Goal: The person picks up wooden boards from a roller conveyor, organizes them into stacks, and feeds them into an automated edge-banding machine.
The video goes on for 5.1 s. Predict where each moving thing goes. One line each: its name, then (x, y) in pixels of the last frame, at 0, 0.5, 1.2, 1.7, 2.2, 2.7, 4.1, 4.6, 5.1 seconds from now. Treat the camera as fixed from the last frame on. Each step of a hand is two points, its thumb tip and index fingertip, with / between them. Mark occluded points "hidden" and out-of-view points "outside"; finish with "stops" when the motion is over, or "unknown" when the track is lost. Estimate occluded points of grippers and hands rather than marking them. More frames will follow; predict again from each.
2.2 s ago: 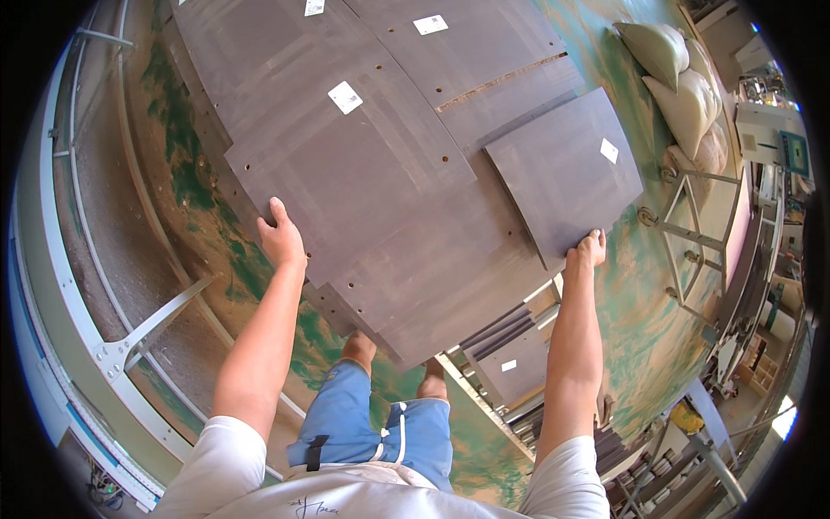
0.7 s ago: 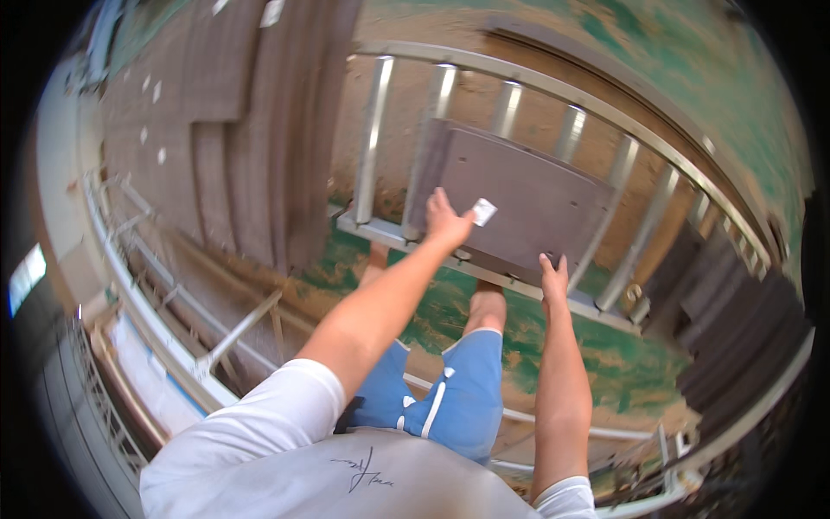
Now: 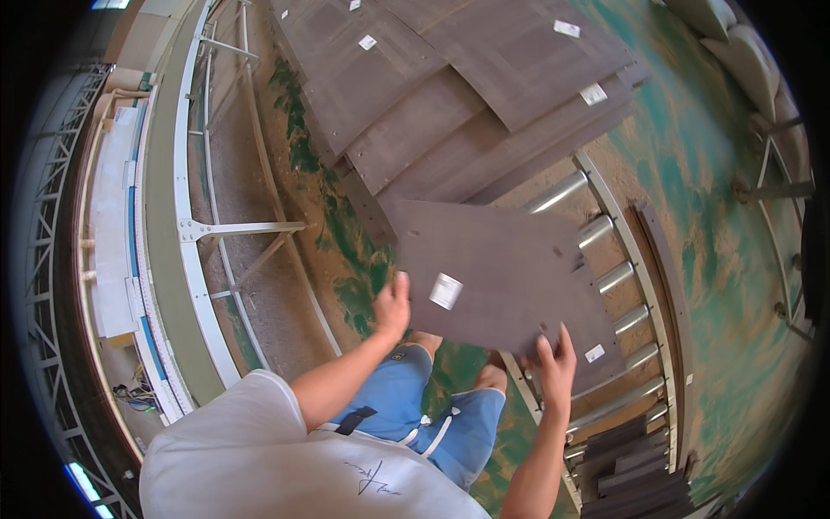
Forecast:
brown panel with drilled holes: (486, 275) (425, 150) (419, 142) stops
narrow brown grooved plank: hidden hidden hidden (277, 476) (277, 476) (277, 476) outside outside outside
left hand: (400, 274)/(407, 288) (386, 204)/(385, 205) (371, 287)/(363, 302) (498, 390)/(512, 381) (515, 496)/(522, 492) outside outside outside outside
right hand: (543, 337)/(549, 322) (449, 196)/(477, 190) (481, 424)/(487, 418) (422, 497)/(422, 493) outside outside outside outside outside

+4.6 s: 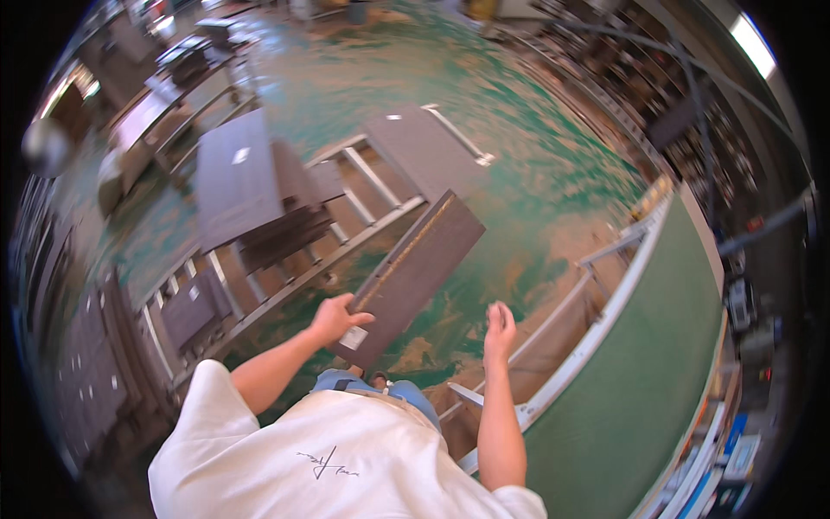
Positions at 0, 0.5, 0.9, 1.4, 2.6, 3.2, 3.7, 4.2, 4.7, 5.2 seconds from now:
narrow brown grooved plank: (409, 279) (199, 380) (135, 405) (135, 351) hidden hidden hidden hidden hidden hidden
large brown panel with label: (237, 175) (237, 175) (237, 175) (237, 175) (237, 175) (237, 175) (237, 175) (236, 180) (257, 234) (233, 271)
left hand: (371, 320)/(356, 309) (196, 440)/(185, 441) (147, 431)/(153, 432) (142, 407)/(146, 410) (149, 451)/(156, 455) (172, 441)/(177, 444) (194, 426)/(198, 429) (177, 342)/(181, 342) (188, 297)/(195, 301) (187, 259)/(193, 260)
right hand: (496, 307)/(495, 302) (237, 293)/(234, 304) (197, 390)/(204, 375) (132, 342)/(143, 338) (130, 356)/(136, 353) (190, 348)/(197, 348) (272, 351)/(278, 351) (246, 225)/(245, 231) (285, 293)/(292, 298) (303, 330)/(328, 346)

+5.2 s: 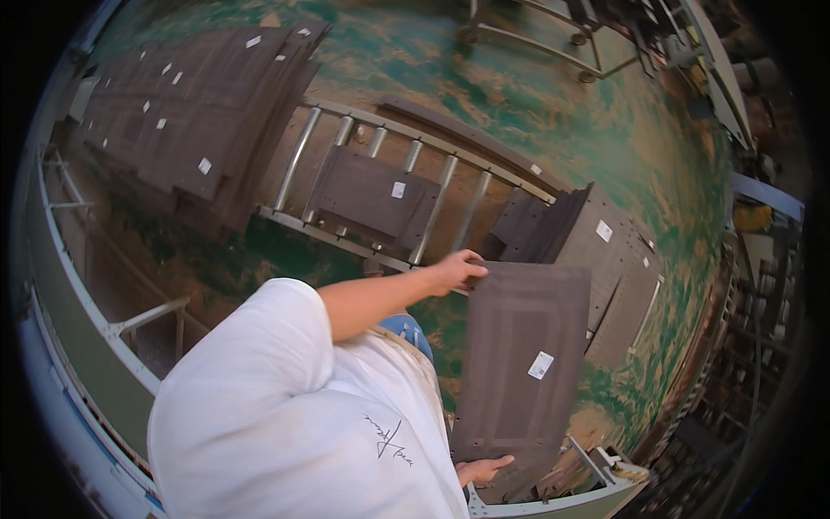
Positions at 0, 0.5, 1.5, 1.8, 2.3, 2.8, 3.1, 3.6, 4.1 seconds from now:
large brown panel with label: (521, 370) (381, 242) (378, 198) (378, 198) (378, 198) hidden hidden hidden hidden
left hand: (485, 268)/(483, 262) (289, 212)/(291, 217) (313, 223)/(308, 233) (397, 235)/(389, 242) (435, 270)/(432, 261) (490, 310)/(487, 300) (590, 371)/(584, 365) (609, 362)/(606, 357) (651, 391)/(647, 388)
right hand: (511, 455)/(501, 456) (454, 273)/(458, 277) (392, 266)/(394, 268) (425, 280)/(424, 280) (412, 441)/(404, 445) (485, 430)/(481, 430) (557, 445)/(554, 443) (537, 452)/(532, 451) (605, 455)/(604, 454)

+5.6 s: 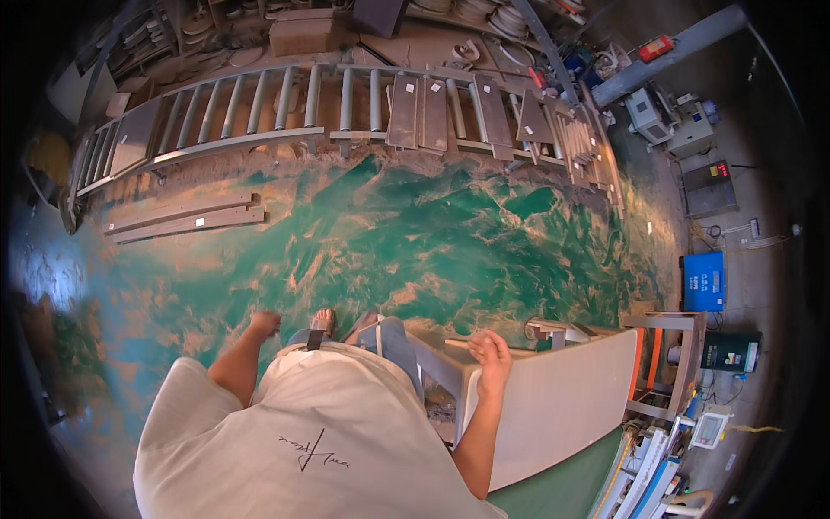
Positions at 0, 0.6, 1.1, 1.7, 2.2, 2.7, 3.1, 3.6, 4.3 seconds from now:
narrow grooved board with label: (403, 110) (403, 110) (403, 107) (424, 111) (465, 111) (484, 108) stops
narrow grooved board with label: (434, 114) (434, 114) (428, 107) (450, 112) (494, 116) (493, 112) hidden hidden hidden
left hand: (276, 316)/(277, 321) (385, 157)/(384, 163) (398, 117)/(381, 113) (426, 123)/(421, 129) (454, 112)/(453, 122) (477, 103)/(475, 113) (477, 104)/(469, 111) (487, 135)/(481, 141) (570, 133)/(563, 134)
right hand: (485, 336)/(483, 329) (476, 151)/(474, 154) (436, 125)/(443, 130) (460, 130)/(459, 136) (507, 122)/(505, 131) (507, 132)/(507, 138) (507, 133)/(507, 136) (545, 175)/(544, 180) (585, 139)/(585, 142)

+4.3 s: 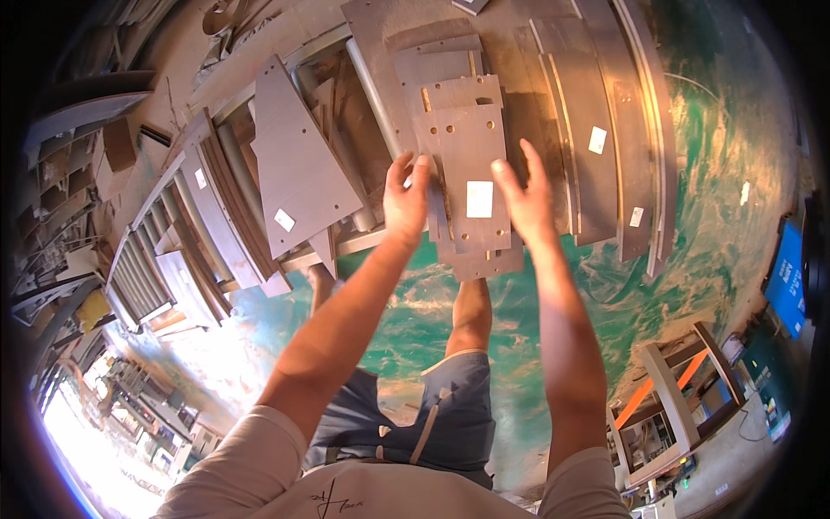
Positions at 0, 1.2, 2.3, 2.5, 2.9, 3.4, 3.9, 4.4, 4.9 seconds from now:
bundle of small drilled boards: (472, 179) (513, 178) (597, 157) (556, 158) (541, 172) (542, 172) (546, 176) (546, 176) hidden
long narrow brown plank: (628, 130) (628, 130) (628, 130) (628, 130) (628, 130) (634, 111) (666, 170) (270, 189) (210, 262)
left hand: (413, 163)/(403, 158) (524, 197)/(484, 180) (572, 179)/(551, 179) (570, 165)/(541, 165) (551, 171)/(519, 172) (549, 189)/(515, 179) (615, 200)/(610, 196) (273, 187)/(285, 197) (204, 258)/(220, 261)
right hand: (492, 164)/(520, 142) (526, 199)/(545, 171) (613, 145)/(602, 152) (578, 168)/(571, 170) (628, 175)/(653, 154) (629, 177)/(653, 143) (670, 201)/(676, 168) (338, 291)/(341, 233) (255, 311)/(260, 295)

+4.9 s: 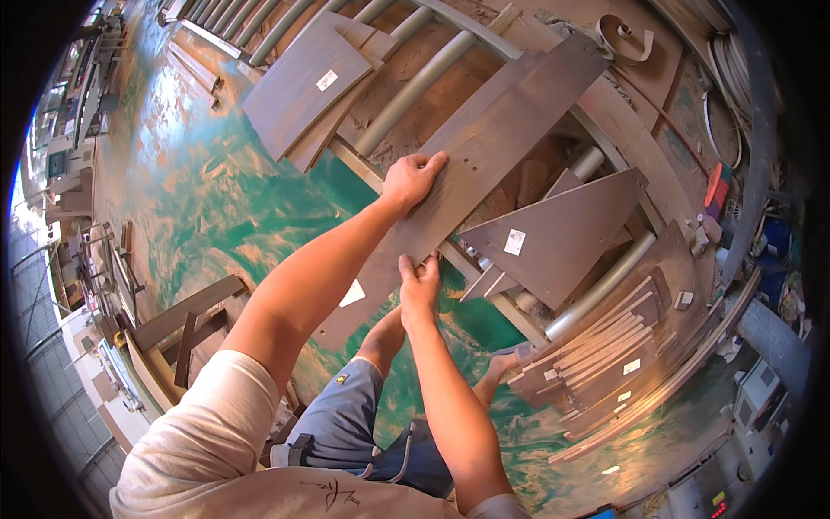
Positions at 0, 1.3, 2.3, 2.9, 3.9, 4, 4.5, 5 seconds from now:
long narrow brown plank: (456, 179) (439, 112) (527, 182) stops
wide grooved board with holes: (618, 371) (618, 371) (618, 371) (611, 365) (601, 363) stops
left hand: (444, 155)/(432, 170) (377, 136)/(367, 136) (596, 388)/(584, 368) (614, 340)/(598, 318) (597, 350)/(583, 336) (596, 352)/(583, 337) (606, 394)/(598, 375) (602, 386)/(588, 371)
right hand: (405, 256)/(418, 245) (421, 345)/(423, 339) (602, 401)/(606, 398) (618, 377)/(612, 362) (603, 373)/(606, 359) (602, 374)/(606, 359) (593, 390)/(599, 388) (595, 392)/(603, 389)

